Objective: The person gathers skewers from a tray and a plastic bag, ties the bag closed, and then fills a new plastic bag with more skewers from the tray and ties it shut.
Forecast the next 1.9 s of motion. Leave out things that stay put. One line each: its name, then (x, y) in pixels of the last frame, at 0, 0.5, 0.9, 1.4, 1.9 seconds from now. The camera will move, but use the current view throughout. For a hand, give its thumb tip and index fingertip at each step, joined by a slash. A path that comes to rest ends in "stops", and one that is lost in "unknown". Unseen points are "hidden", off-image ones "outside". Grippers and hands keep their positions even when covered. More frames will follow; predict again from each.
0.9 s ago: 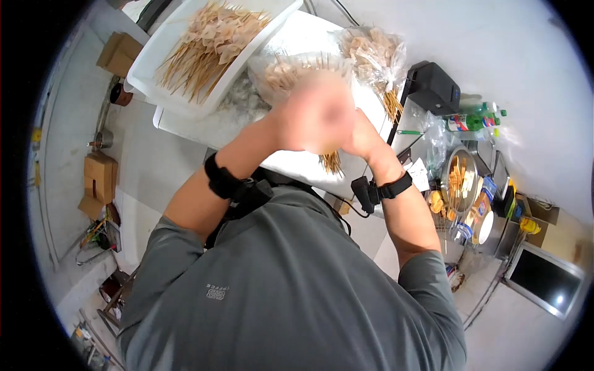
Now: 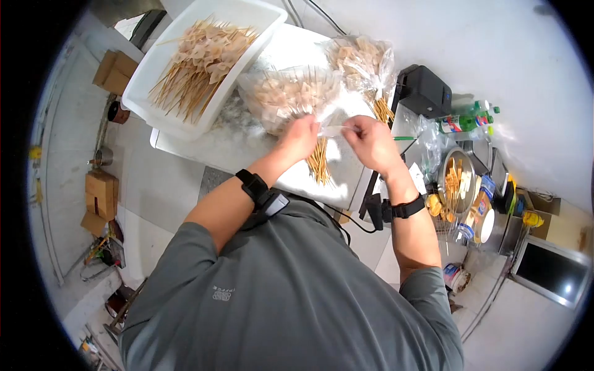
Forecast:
right hand: (346, 129)/(348, 125) (323, 132)/(317, 115) (324, 134)/(323, 128) (321, 133)/(320, 129) (315, 131)/(314, 125)

